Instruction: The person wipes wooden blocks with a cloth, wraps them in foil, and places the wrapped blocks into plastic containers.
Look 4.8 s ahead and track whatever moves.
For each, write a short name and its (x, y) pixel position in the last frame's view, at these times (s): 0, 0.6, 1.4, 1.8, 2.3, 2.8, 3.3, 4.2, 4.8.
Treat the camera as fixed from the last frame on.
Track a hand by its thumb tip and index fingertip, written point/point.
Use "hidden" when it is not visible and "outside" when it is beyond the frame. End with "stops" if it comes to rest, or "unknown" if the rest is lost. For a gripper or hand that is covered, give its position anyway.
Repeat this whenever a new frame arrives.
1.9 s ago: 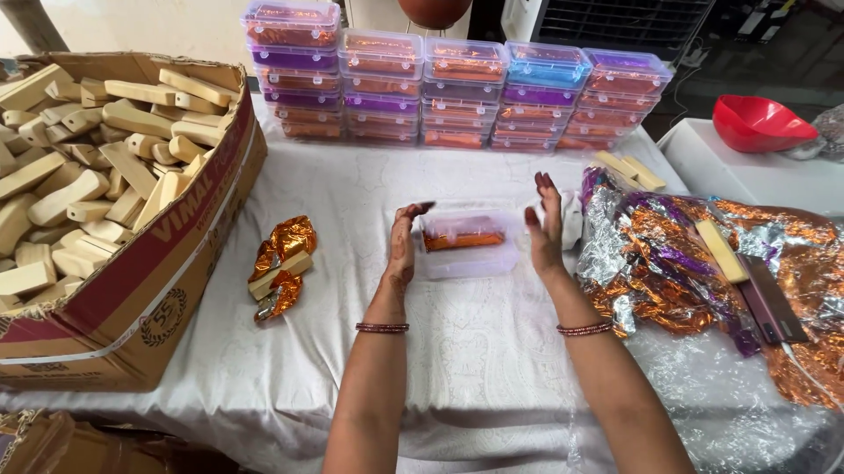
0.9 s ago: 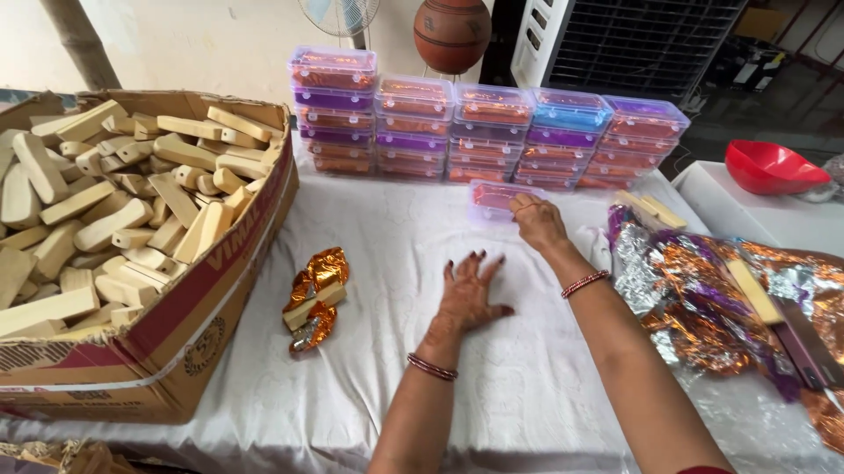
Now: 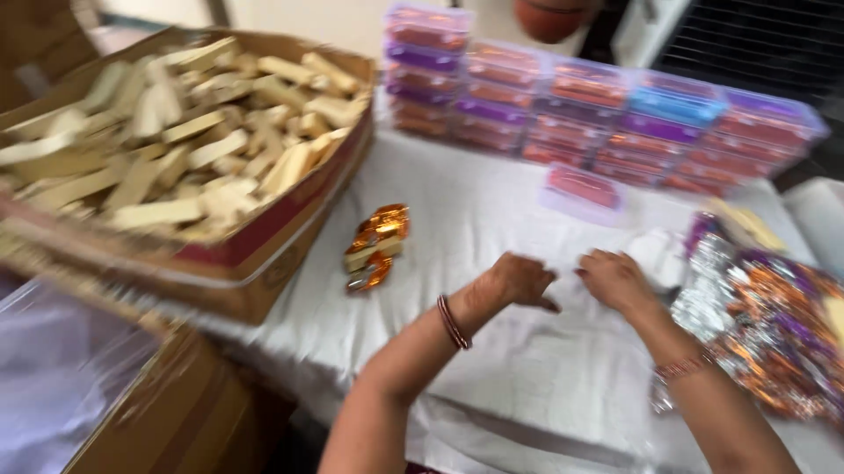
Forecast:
crumpled orange foil sheet: (377, 244) (377, 244) (377, 244) (377, 244) (377, 244) (394, 230) (431, 233) (518, 251) (275, 141)
pale wooden block: (373, 254) (373, 254) (373, 254) (373, 254) (373, 254) (393, 232) (430, 232) (556, 259) (554, 265)
pale wooden block: hidden hidden hidden hidden (347, 64) (392, 222) (427, 225) (559, 252) (557, 259)
left hand: (558, 314)/(549, 280) (255, 109)/(232, 94) (201, 147)/(185, 103) (197, 150)/(186, 125) (319, 95)/(334, 60) (382, 238)/(378, 213) (432, 252)/(422, 210) (509, 275)/(511, 236) (247, 142)/(253, 133)
right hand: (578, 273)/(582, 268) (594, 294)/(599, 285) (606, 310)/(613, 299) (607, 309)/(613, 296) (590, 287)/(593, 276) (591, 279)/(594, 272) (580, 269)/(581, 264) (578, 261)/(585, 253) (572, 270)/(582, 261)

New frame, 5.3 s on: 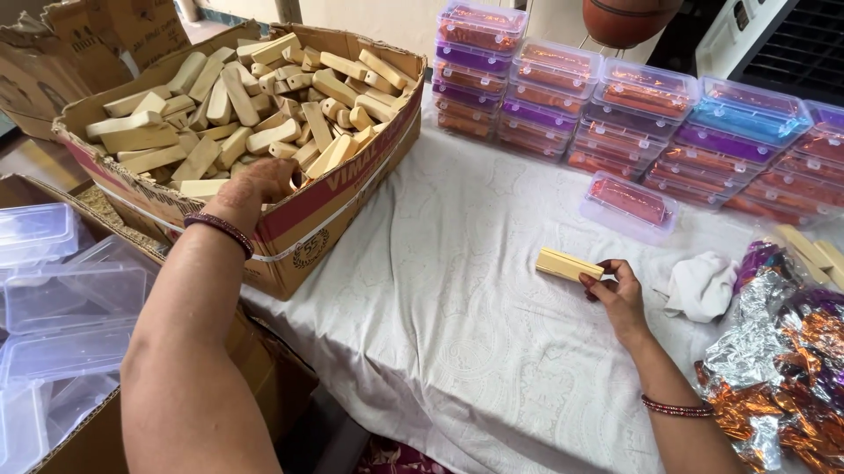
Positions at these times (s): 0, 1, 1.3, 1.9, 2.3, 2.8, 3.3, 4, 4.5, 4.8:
crumpled orange foil sheet: (295, 176) (322, 165) stops
pale wooden block: (568, 267) (575, 255) (562, 234) (581, 255) (580, 255) (579, 255) (562, 257) (570, 267) (577, 265) (582, 264)
pale wooden block: (571, 261) (578, 251) (562, 230) (576, 249) (576, 249) (577, 250) (561, 254) (569, 263) (581, 256) (589, 251)
white wiping cloth: (698, 286) (708, 286) (588, 256) (618, 242) (570, 246) (628, 245) (596, 249) (603, 256) (591, 232) (608, 261)
left hand: (299, 194)/(298, 179) (585, 275)/(581, 248) (569, 224)/(568, 207) (566, 237)/(581, 235) (548, 227)/(566, 220) (580, 244)/(584, 237) (560, 226)/(578, 243) (560, 224)/(588, 256) (554, 233)/(579, 242) (597, 256)/(602, 251)
right hand: (582, 276)/(595, 268) (669, 289)/(682, 264) (598, 263)/(590, 244) (621, 220)/(613, 226) (563, 257)/(573, 228) (639, 239)/(651, 224) (590, 236)/(603, 218) (597, 246)/(610, 227) (562, 261)/(575, 225) (618, 239)/(622, 228)

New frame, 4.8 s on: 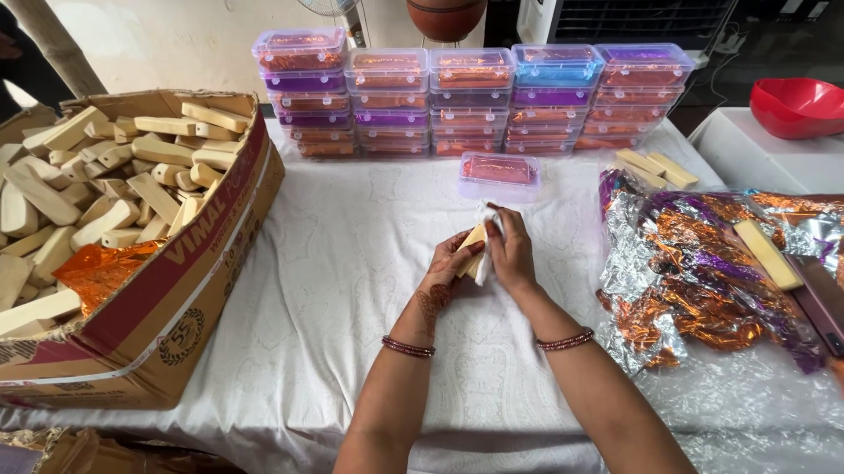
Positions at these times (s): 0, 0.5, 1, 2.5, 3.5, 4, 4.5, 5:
pale wooden block: (472, 252) (474, 226) (465, 246) hidden (459, 258) (456, 259) (469, 227) (470, 225)
white wiping cloth: (487, 244) (449, 232) (476, 239) (453, 235) (479, 223) (465, 237) (443, 238) (450, 244)
left hand: (479, 241)/(484, 233) (443, 227)/(460, 226) (453, 239)/(468, 233) (432, 233)/(456, 228) (432, 221)/(472, 230) (425, 221)/(465, 216) (397, 224)/(441, 207) (407, 224)/(448, 221)
right hand: (489, 221)/(490, 209) (444, 261)/(445, 222) (479, 224)/(484, 202) (435, 259)/(434, 220) (459, 234)/(470, 201) (458, 236)/(460, 212) (430, 265)/(429, 221) (433, 269)/(434, 222)

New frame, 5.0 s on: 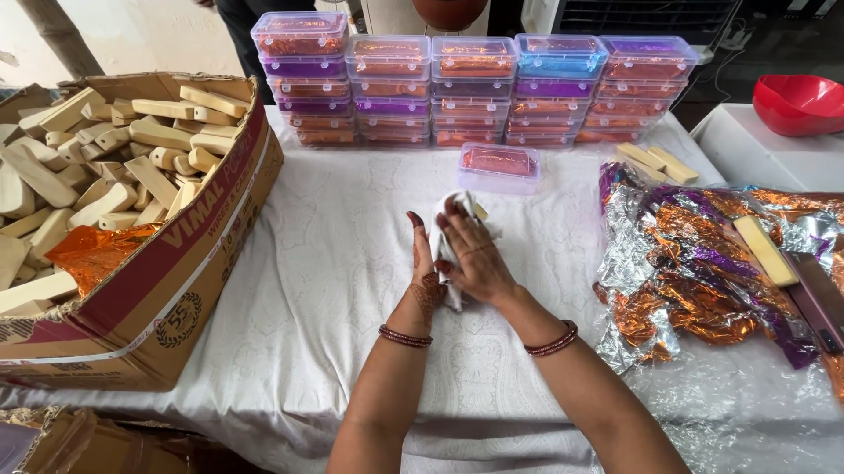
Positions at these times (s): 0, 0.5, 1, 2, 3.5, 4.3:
pale wooden block: (475, 219) (461, 248) hidden hidden hidden hidden
white wiping cloth: (455, 238) (483, 221) (456, 247) (453, 245) (454, 238) (460, 245)
left hand: (411, 217)/(452, 214) (430, 213)/(474, 217) (425, 221)/(453, 212) (420, 219)/(467, 219) (427, 224)/(460, 218) (423, 212)/(474, 211)
right hand: (438, 263)/(439, 215) (466, 224)/(475, 192) (441, 250)/(451, 225) (444, 246)/(448, 224) (434, 260)/(425, 237) (446, 248)/(445, 222)

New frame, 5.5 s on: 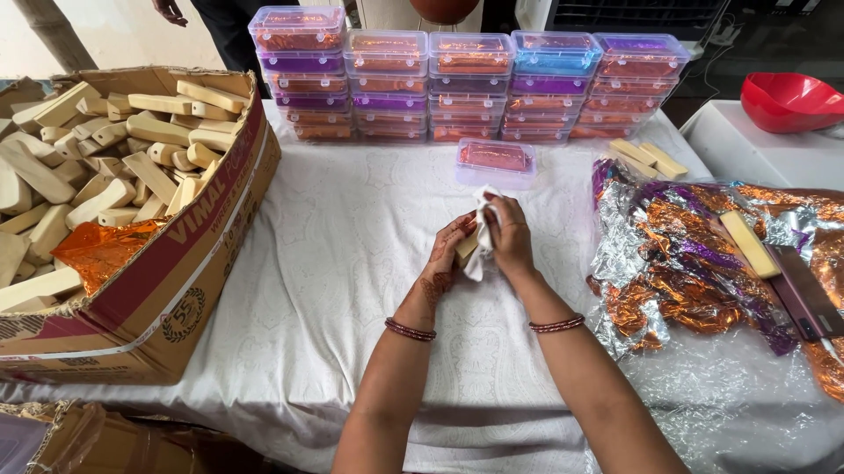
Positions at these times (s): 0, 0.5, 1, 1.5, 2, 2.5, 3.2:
pale wooden block: (468, 244) (477, 214) (465, 206) (463, 220) (460, 235) (458, 250) hidden
white wiping cloth: (481, 234) (461, 251) (455, 236) (461, 231) (452, 222) (471, 218) (473, 221)
left hand: (469, 228)/(477, 216) (438, 213)/(463, 218) (448, 217)/(467, 216) (464, 217)/(475, 207) (428, 214)/(450, 215) (437, 216)/(462, 221) (447, 219)/(467, 216)
right hand: (485, 213)/(483, 198) (443, 238)/(446, 219) (456, 239)/(448, 230) (452, 242)/(446, 213) (430, 251)/(424, 226) (463, 225)/(462, 200) (462, 219)/(466, 194)

